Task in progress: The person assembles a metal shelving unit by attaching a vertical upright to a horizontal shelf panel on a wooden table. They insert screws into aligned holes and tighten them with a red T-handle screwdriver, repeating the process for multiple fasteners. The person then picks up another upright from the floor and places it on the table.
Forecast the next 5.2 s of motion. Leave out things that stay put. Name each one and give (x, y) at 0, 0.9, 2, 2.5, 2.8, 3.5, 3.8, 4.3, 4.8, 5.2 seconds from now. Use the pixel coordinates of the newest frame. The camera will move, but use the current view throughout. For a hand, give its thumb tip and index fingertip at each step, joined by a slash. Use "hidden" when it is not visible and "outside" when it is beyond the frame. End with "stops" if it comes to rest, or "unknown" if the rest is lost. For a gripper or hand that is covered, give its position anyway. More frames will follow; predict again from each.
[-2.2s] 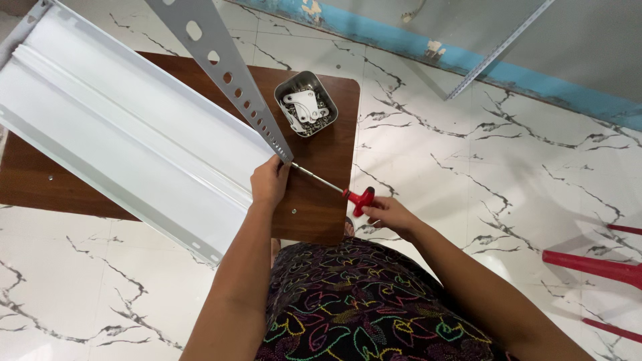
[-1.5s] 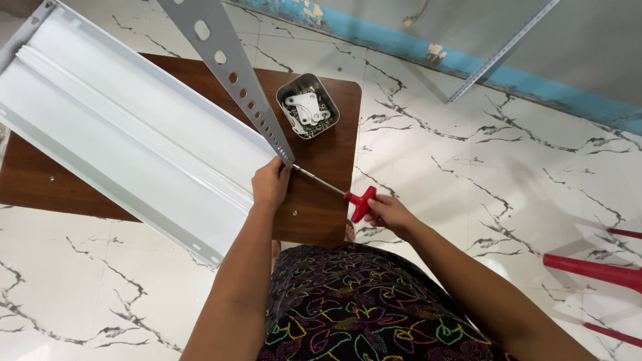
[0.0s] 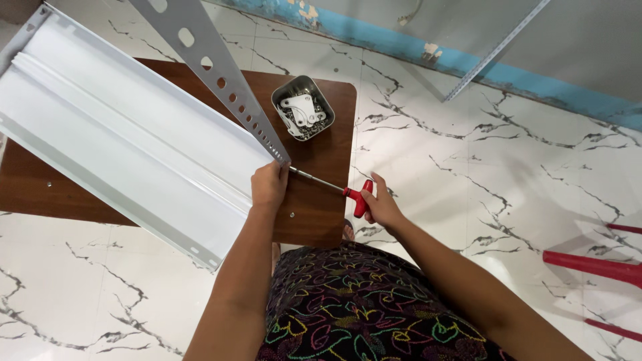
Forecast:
red T-handle screwdriver: (346, 192) (343, 196) (337, 196) (319, 199) stops
left hand: (287, 163)/(284, 166) (289, 163)/(285, 170) (287, 170)/(281, 171) (328, 158)/(331, 149) (318, 121)/(323, 120) (326, 129)/(320, 125) (315, 125)/(316, 126) (310, 131)/(315, 132) (309, 135)/(311, 133) (346, 136)/(341, 135)
right hand: (366, 193)/(371, 178) (361, 216)/(360, 190) (357, 202)/(343, 216) (350, 200)/(346, 208) (405, 175)/(400, 180) (410, 179)/(405, 184) (410, 179)/(404, 184) (411, 178)/(405, 184) (410, 179)/(405, 184) (388, 171)/(381, 174)

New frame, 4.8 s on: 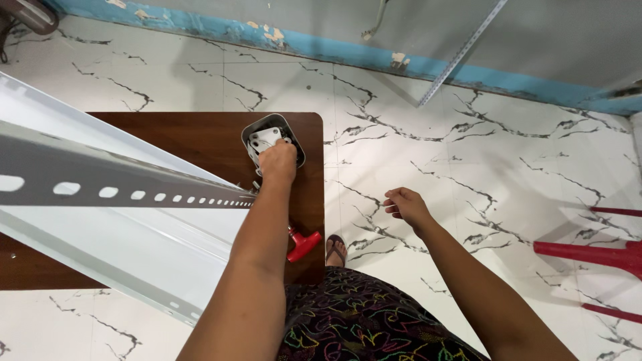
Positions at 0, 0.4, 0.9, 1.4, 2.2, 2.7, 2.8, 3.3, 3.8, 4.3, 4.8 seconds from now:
left hand: (284, 159)/(286, 156) (318, 161)/(313, 160) (317, 230)/(316, 218) (263, 222)/(273, 208) (248, 195)/(251, 196) (252, 203)/(256, 192) (254, 201)/(256, 191) (267, 196)/(269, 188) (269, 192)/(270, 185) (268, 193)/(267, 181) (269, 193)/(267, 179)
right hand: (390, 193)/(387, 198) (366, 191)/(359, 193) (320, 215)/(316, 216) (332, 201)/(325, 197) (340, 208)/(337, 206) (332, 204)/(328, 200) (324, 204)/(320, 200) (287, 194)/(285, 190) (280, 189)/(279, 184) stops

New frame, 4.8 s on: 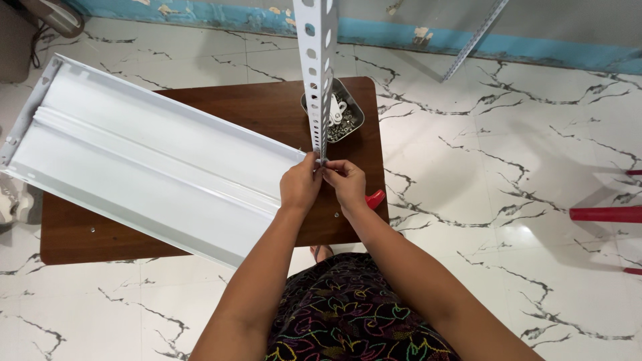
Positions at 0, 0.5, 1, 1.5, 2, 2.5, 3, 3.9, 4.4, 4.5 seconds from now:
red T-handle screwdriver: (369, 200) (369, 200) (369, 200) (375, 197) (389, 199) (381, 207) (376, 208) (397, 197) (399, 200) (399, 203)
right hand: (325, 169)/(326, 165) (329, 162)/(330, 161) (333, 179)/(326, 174) (336, 196)/(327, 191) (385, 216)/(384, 204) (393, 215)/(396, 199) (394, 211)/(409, 186) (407, 198)/(402, 186) (409, 199)/(404, 186) (403, 202)/(399, 193)

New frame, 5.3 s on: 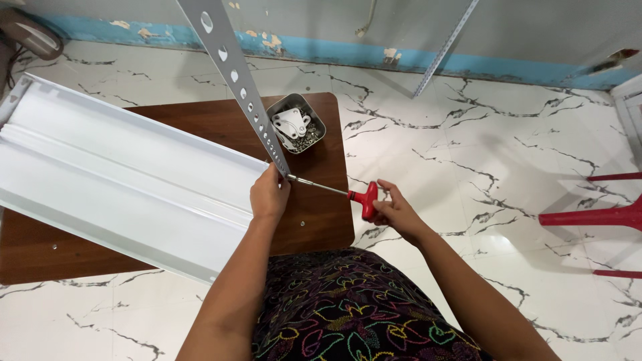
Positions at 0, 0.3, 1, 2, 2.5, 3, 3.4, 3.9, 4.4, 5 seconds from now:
left hand: (285, 181)/(281, 171) (285, 182)/(282, 171) (286, 181)/(281, 168) (286, 181)/(281, 168) (291, 159)/(285, 171) (293, 191)/(286, 184) (286, 199)/(284, 189) (286, 195)/(284, 185) stops
right hand: (376, 202)/(373, 190) (374, 203)/(370, 197) (376, 199)/(372, 192) (375, 197)/(372, 193) (373, 212)/(372, 195) (375, 218)/(375, 193) (367, 220)/(370, 200) (366, 211)/(370, 204) (371, 195)/(367, 192) (362, 222)/(363, 193)

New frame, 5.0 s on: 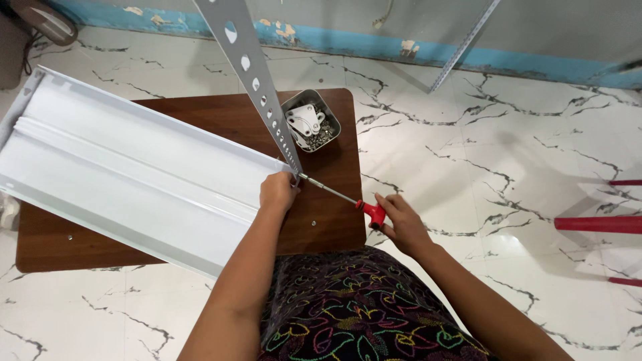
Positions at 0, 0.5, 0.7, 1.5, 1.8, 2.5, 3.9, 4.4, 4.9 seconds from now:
left hand: (297, 192)/(293, 184) (298, 191)/(293, 183) (296, 192)/(292, 184) (287, 190)/(291, 190) (286, 189)/(290, 190) (285, 190)/(289, 190) (288, 192)/(290, 191) (285, 190)/(288, 189) (283, 188)/(288, 189)
right hand: (373, 225)/(376, 195) (384, 199)/(377, 193) (383, 217)/(380, 184) (380, 199)/(374, 207) (382, 190)/(370, 201) (376, 217)/(375, 187) (384, 192)/(373, 190) (368, 218)/(372, 192) (375, 204)/(371, 204)

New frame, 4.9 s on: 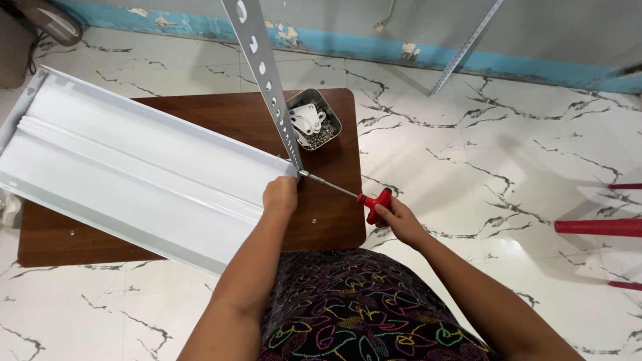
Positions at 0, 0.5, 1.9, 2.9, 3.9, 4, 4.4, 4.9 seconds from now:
red T-handle screwdriver: (360, 199) (376, 191) (328, 221) stops
left hand: (287, 188)/(292, 189) (295, 194)/(291, 190) (328, 130)/(327, 125) (330, 131)/(329, 129) (327, 131)/(329, 129) (334, 127)/(333, 124) (366, 166)/(369, 156) (338, 214)/(342, 205)
right hand: (377, 205)/(373, 206) (396, 194)/(388, 195) (405, 194)/(404, 198) (403, 193)/(401, 196) (404, 189)/(402, 193) (400, 185)/(398, 188) (371, 151)/(358, 153) (347, 201)/(336, 202)

